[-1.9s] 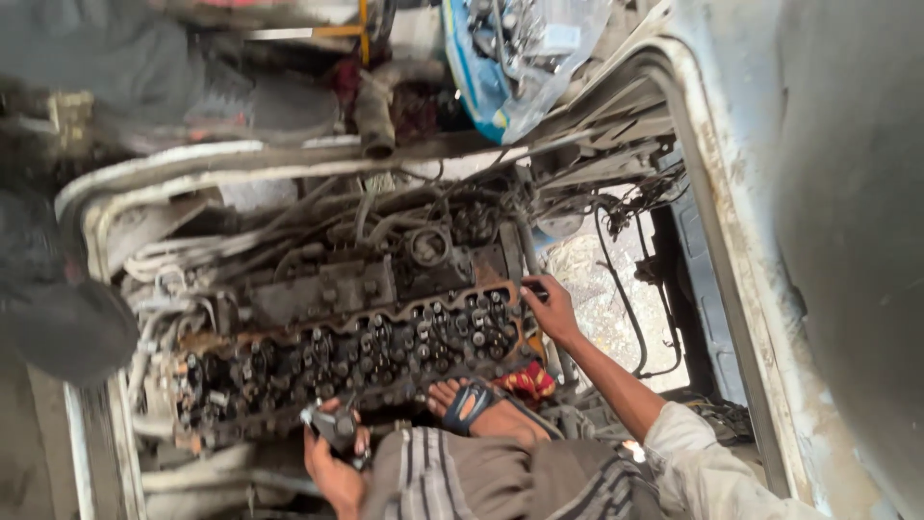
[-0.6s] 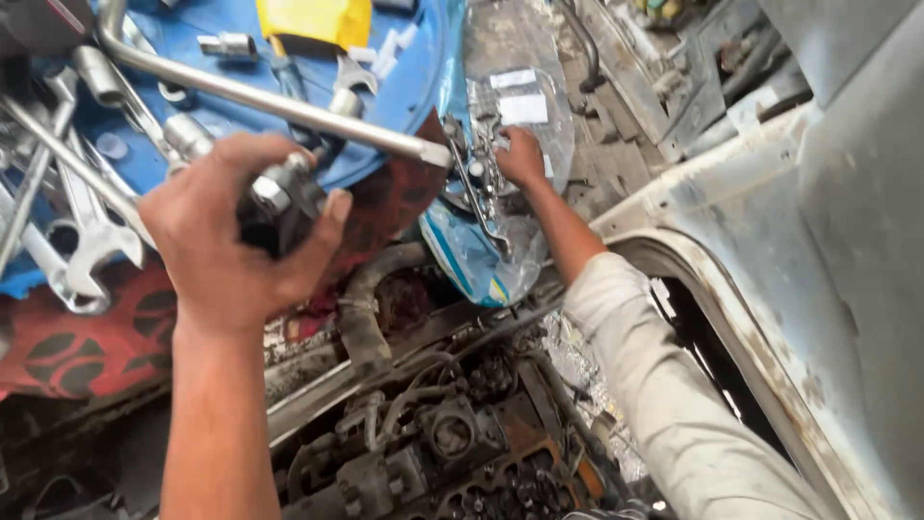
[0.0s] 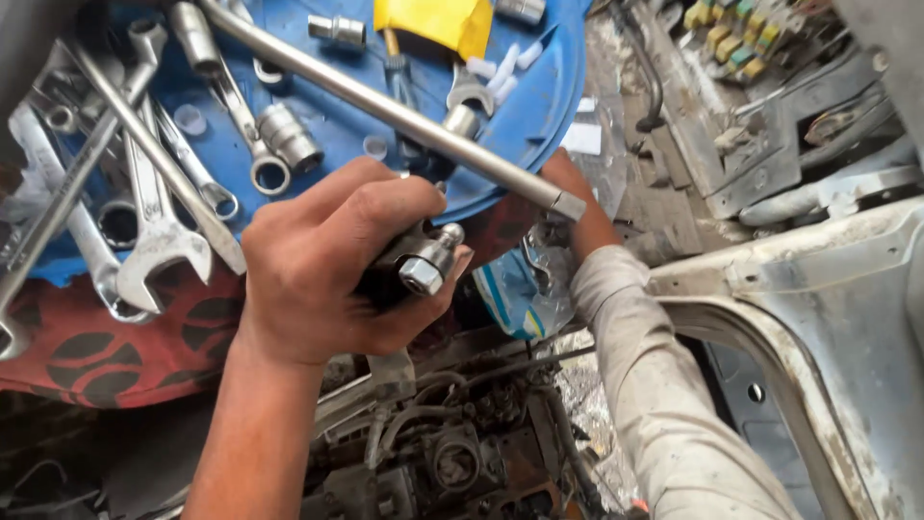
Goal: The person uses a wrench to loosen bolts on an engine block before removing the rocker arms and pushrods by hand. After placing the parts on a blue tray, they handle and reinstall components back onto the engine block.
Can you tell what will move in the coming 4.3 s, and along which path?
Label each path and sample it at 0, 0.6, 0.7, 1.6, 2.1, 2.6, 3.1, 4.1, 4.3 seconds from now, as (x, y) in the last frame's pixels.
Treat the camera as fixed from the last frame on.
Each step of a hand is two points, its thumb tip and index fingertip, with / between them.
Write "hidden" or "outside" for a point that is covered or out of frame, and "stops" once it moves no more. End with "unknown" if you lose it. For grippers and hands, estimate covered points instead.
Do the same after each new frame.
rocker arm assembly with bolt: (414, 260) (417, 275) (420, 277) (418, 307) (445, 309) (443, 305) (448, 297) (464, 300) (458, 300)
small metal valve bridge pieces: hidden hidden hidden (550, 161) (552, 170) (554, 179) (556, 187) hidden hidden
left hand: (459, 242)/(433, 201) (461, 250)/(438, 207) (461, 252)/(436, 215) (450, 263)/(423, 232) (465, 263)/(447, 235) (461, 260)/(443, 234) (446, 246)/(439, 250) (440, 250)/(455, 255) (437, 237)/(442, 241)
right hand: (521, 172)/(516, 145) (539, 172)/(537, 147) (544, 170)/(557, 149) (548, 142)/(557, 139) (529, 152)/(540, 138) (525, 187)/(534, 169) (565, 162)/(562, 164) (523, 150)/(528, 155) (558, 141)/(553, 147)

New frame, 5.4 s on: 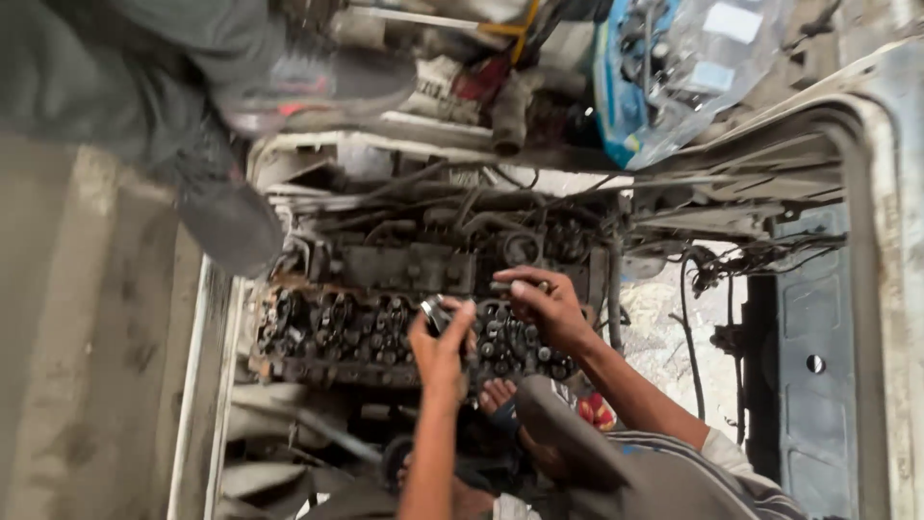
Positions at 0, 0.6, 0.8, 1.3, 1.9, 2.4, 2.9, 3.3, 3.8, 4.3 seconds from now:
rocker arm assembly with bolt: (437, 315) (459, 373) (474, 374) (502, 356) (519, 375) (519, 379) (517, 378) (516, 377) (513, 366) (513, 366)
small metal valve bridge pieces: (504, 286) (500, 372) (522, 383) (539, 365) (550, 386) (544, 388) (546, 384) (551, 384) (571, 372) (536, 395)
left hand: (469, 308)/(461, 310) (482, 368)/(485, 370) (495, 369)/(499, 372) (520, 350)/(515, 353) (535, 371)/(515, 366) (529, 381)/(517, 386) (529, 380)/(524, 383) (531, 377)/(527, 383) (524, 365)/(522, 368) (527, 364)/(523, 373)
right hand: (514, 287)/(497, 277) (507, 369)/(508, 365) (528, 348)/(528, 369) (532, 373)/(535, 362) (541, 393)/(549, 386) (537, 388)/(552, 388) (536, 390)/(542, 380) (538, 388)/(542, 382) (563, 372)/(565, 379) (527, 393)/(537, 387)

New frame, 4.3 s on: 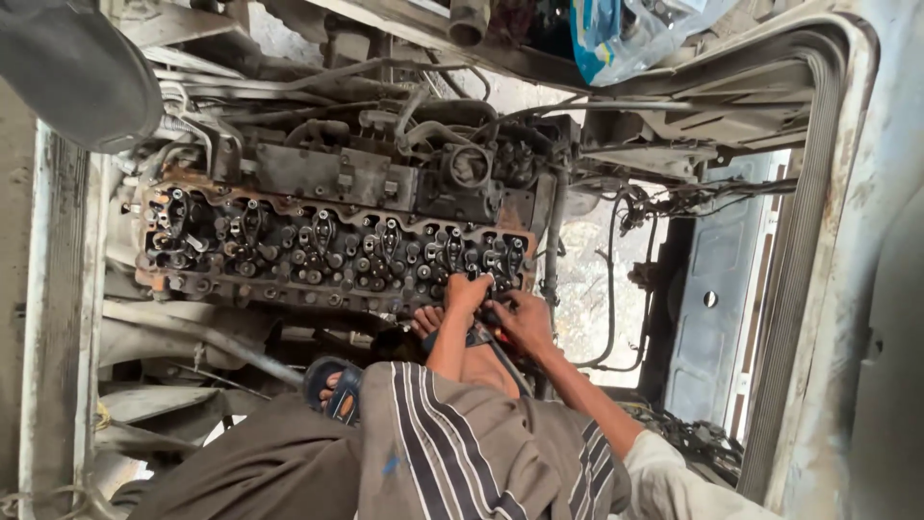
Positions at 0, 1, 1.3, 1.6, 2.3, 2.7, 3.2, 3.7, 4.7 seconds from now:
rocker arm assembly with bolt: (475, 279) (470, 276) (467, 275) (463, 278) (463, 286) (478, 281) (492, 284) (484, 264) (496, 256)
left hand: (490, 276)/(485, 285) (485, 274)/(482, 281) (485, 273)/(480, 274) (480, 275)/(478, 276) (465, 282)/(468, 272) (474, 283)/(480, 272) (498, 293)/(482, 276) (479, 267)/(469, 254) (498, 262)/(487, 243)
right hand: (490, 304)/(500, 299) (494, 305)/(509, 309) (497, 304)/(506, 304) (503, 302)/(513, 299) (473, 317)/(477, 301) (483, 297)/(487, 309) (503, 295)/(504, 301) (540, 283)/(532, 296) (534, 286)/(529, 300)

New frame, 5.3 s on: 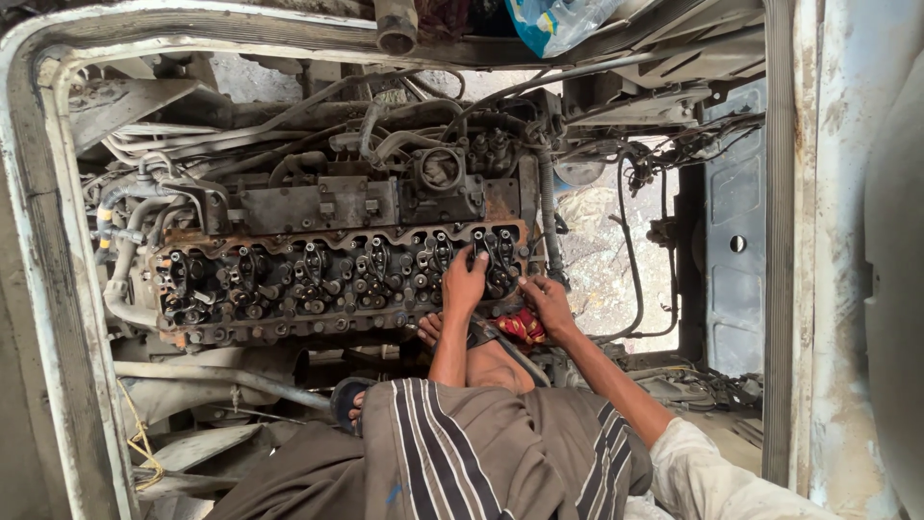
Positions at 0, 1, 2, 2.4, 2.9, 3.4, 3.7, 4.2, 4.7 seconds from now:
left hand: (484, 255)/(471, 246) (488, 286)/(475, 278) (494, 288)/(481, 288) (497, 289)/(485, 289) (452, 277)/(443, 268) (340, 270)/(328, 252) (354, 283)/(341, 263) stops
right hand: (522, 280)/(524, 296) (478, 232)/(482, 224) (485, 225)/(492, 231) (484, 234)/(498, 229) (486, 241)/(491, 235) (490, 265)/(488, 256) (491, 258)/(488, 250) (495, 263)/(488, 253) (501, 258)/(489, 249)

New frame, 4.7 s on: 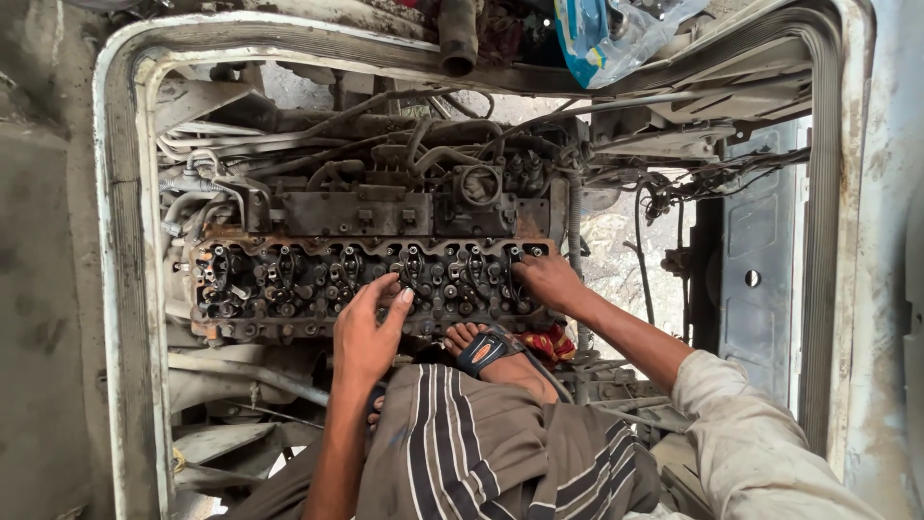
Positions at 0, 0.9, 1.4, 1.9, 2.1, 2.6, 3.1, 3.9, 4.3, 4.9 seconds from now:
left hand: (407, 293)/(392, 276) (409, 293)/(394, 276) (410, 296)/(395, 279) (413, 299)/(398, 281) (413, 300)/(398, 283) (414, 299)/(399, 282) (415, 298)/(400, 281) (419, 299)/(407, 282) (511, 273)/(510, 263) (501, 267)/(503, 266)
right hand: (530, 275)/(518, 266) (524, 277)/(518, 267) (524, 278)/(521, 271) (522, 279)/(520, 271) (528, 282)/(525, 271) (524, 280)/(520, 271) (523, 284)/(517, 268) (513, 278)/(516, 270) (545, 262)/(544, 265) (556, 261)/(551, 264)

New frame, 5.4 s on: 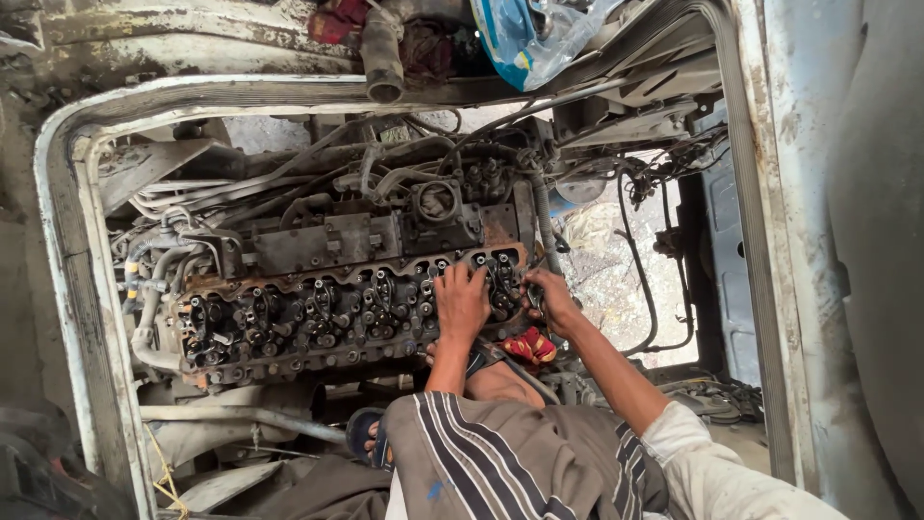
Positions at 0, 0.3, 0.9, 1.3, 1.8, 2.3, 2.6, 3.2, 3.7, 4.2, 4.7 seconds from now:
small metal valve bridge pieces: (533, 296) (529, 295) (529, 297) (528, 298) (527, 297) (527, 296) (529, 294) (530, 292) (496, 297) (414, 317) (407, 315)
left hand: (483, 288)/(483, 271) (482, 287)/(483, 282) (491, 286)/(489, 277) (490, 287)/(488, 277) (491, 288)/(489, 276) (489, 284)/(491, 272) (492, 281)/(488, 274) (484, 286)/(488, 276) (448, 303)/(440, 288) (410, 319)/(420, 314) (414, 327)/(411, 312)
right hand: (530, 276)/(525, 280) (527, 274)/(521, 281) (525, 276)/(521, 283) (524, 277)/(521, 284) (523, 276)/(521, 285) (522, 274)/(521, 284) (523, 274)/(521, 282) (530, 270)/(522, 277) (494, 279)/(481, 277) (403, 311)/(404, 315) (401, 316)/(406, 303)

